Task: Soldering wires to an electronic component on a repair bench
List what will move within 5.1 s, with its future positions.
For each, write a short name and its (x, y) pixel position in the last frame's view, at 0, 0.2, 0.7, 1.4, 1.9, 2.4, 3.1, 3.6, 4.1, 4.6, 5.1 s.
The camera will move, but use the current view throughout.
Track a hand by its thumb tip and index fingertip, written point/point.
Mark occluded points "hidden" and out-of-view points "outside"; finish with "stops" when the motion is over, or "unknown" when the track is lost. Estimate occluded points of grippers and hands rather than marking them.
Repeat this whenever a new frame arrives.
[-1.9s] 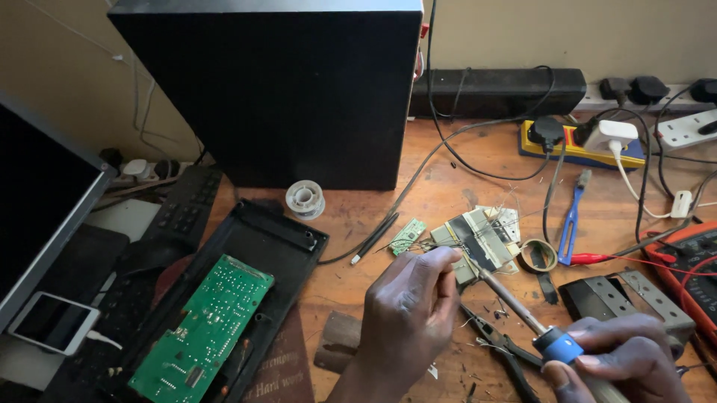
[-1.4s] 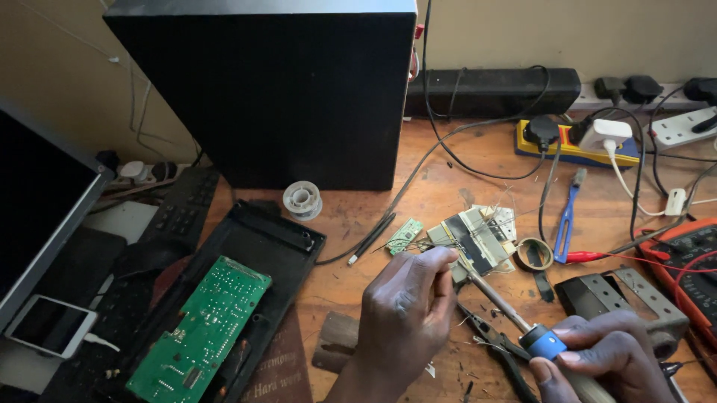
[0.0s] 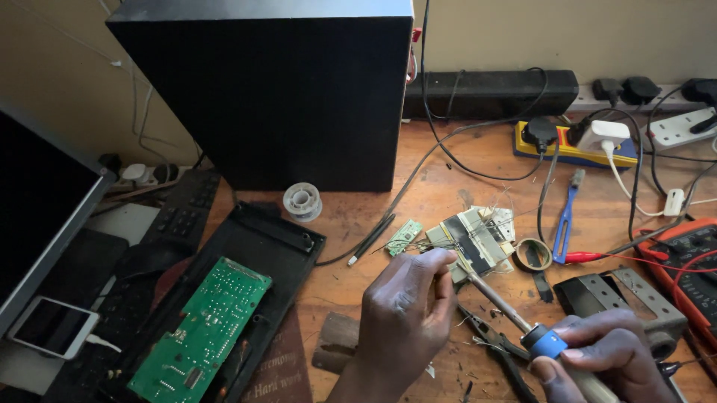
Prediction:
blue and grey soldering iron: (544, 344) (539, 350) (553, 352) (641, 384) outside outside outside stops
small transformer with cream tape and wire leads: (469, 244) (469, 244) (469, 244) (469, 244) (469, 244) (469, 244) (469, 244) (497, 262) (508, 276) (519, 294) (529, 311)
left hand: (445, 269)/(455, 256) (441, 271)/(452, 254) (439, 276)/(448, 251) (433, 272)/(438, 255) (444, 294)/(456, 276) (444, 309)/(455, 301) (491, 304)/(461, 244) (470, 294)/(488, 226) (466, 299)/(489, 266) (496, 310)/(491, 258) (486, 300)/(491, 253)
right hand: (540, 354)/(567, 364) (529, 356)/(558, 373) (548, 354)/(578, 370) outside/(667, 390) outside outside/(712, 371) (559, 341)/(547, 315) (509, 287)/(529, 279) (507, 295)/(526, 283) (509, 296)/(527, 280) (510, 299)/(529, 287)

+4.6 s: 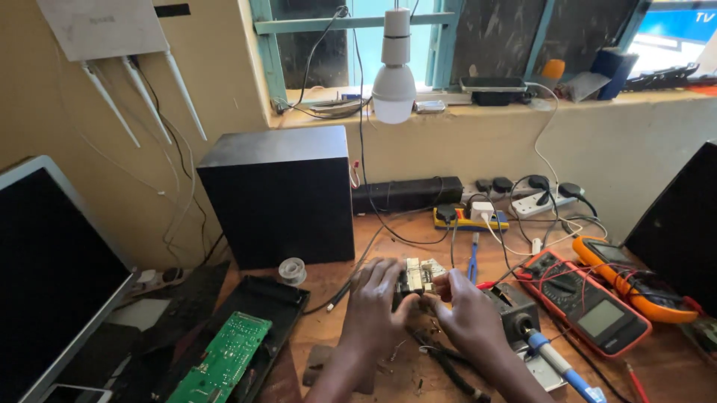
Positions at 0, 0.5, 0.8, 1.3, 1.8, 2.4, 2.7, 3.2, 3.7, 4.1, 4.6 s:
small transformer with cream tape and wire leads: (418, 279) (419, 280) (416, 278) (418, 279) (415, 279) (418, 289) (417, 288) (392, 302) stops
left hand: (415, 299)/(405, 267) (410, 297)/(407, 267) (402, 297)/(407, 274) (416, 298)/(407, 267) (416, 295)/(405, 250) (417, 311)/(407, 266) (420, 314)/(409, 262) (352, 270)/(358, 263) (351, 271)/(356, 274) (354, 270)/(360, 278) (359, 277)/(356, 275)
right hand: (429, 300)/(438, 290) (429, 301)/(439, 292) (427, 301)/(438, 292) (426, 303)/(439, 292) (426, 303)/(438, 292) (439, 309)/(446, 303) (442, 313)/(447, 303) (445, 319)/(446, 300) (381, 282)/(385, 266) (373, 273)/(376, 270) (372, 272)/(376, 273)

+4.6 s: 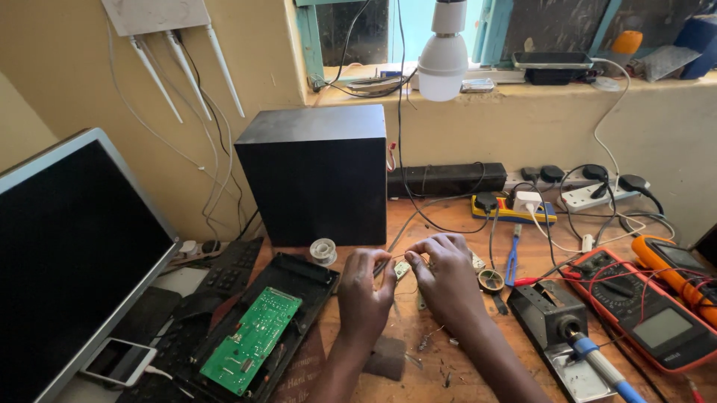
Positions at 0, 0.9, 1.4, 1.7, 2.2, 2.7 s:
left hand: (392, 263)/(390, 260) (393, 266)/(391, 276) (394, 259)/(392, 263) (393, 260)/(393, 266) (390, 259)/(393, 263) (390, 261)/(392, 257)

